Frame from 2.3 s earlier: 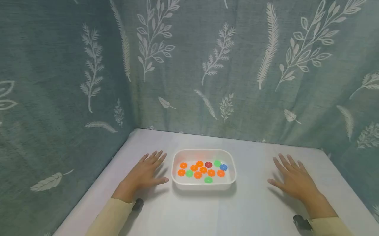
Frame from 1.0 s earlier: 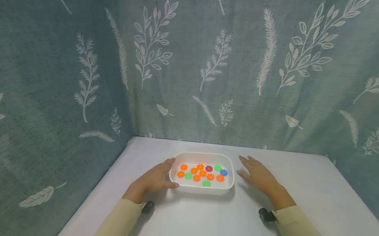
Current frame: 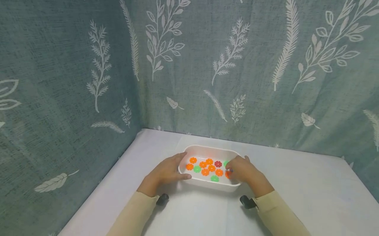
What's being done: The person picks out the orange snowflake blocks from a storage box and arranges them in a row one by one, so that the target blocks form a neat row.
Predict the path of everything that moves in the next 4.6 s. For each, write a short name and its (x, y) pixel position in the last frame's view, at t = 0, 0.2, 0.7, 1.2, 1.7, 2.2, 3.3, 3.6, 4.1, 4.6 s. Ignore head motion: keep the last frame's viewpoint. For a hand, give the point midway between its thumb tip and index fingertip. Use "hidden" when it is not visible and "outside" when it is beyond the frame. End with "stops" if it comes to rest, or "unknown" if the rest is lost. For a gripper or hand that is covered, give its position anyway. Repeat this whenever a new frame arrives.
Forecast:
orange snowflake block: (228, 174) (228, 174) (227, 173) (228, 164) (244, 160) (253, 164) (250, 170) stops
right hand: (224, 174) (224, 175) (223, 172) (225, 164) (241, 157) (249, 161) (248, 167) stops

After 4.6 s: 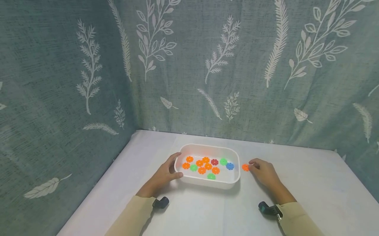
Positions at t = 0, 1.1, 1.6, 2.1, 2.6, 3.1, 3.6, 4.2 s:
right hand: (243, 164) (227, 153) (214, 156) (211, 164) (210, 170) (212, 173) (211, 169) (212, 167)

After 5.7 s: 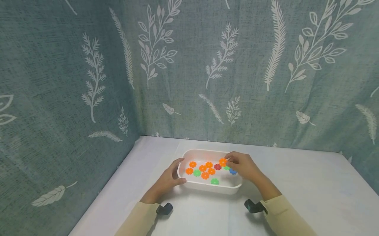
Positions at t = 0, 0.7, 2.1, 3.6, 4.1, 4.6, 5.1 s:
orange snowflake block: (223, 162) (240, 163) (259, 170) stops
right hand: (220, 161) (237, 161) (256, 168) (254, 172) (255, 170) (252, 165) (237, 159)

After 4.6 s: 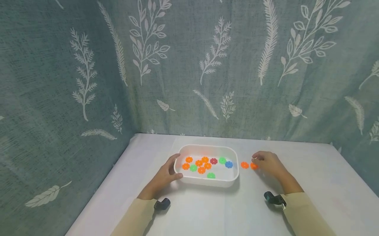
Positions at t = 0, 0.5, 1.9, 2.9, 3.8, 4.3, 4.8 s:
right hand: (247, 159) (232, 153) (204, 156) (206, 170) (206, 167) (205, 166) (206, 163)

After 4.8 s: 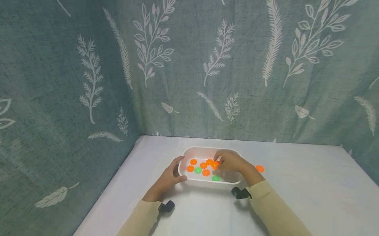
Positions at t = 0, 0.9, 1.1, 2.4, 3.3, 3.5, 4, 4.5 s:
orange snowflake block: (215, 165) (229, 159) (232, 159) (262, 164) (270, 166) stops
right hand: (210, 165) (224, 159) (227, 159) (257, 164) (264, 166) stops

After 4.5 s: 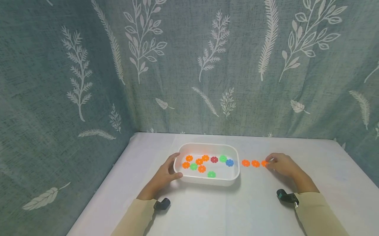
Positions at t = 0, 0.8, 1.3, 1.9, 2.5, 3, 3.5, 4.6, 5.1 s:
right hand: (260, 164) (259, 163) (243, 156) (221, 151) (206, 156) (201, 166) (201, 170) (203, 168) (203, 166)

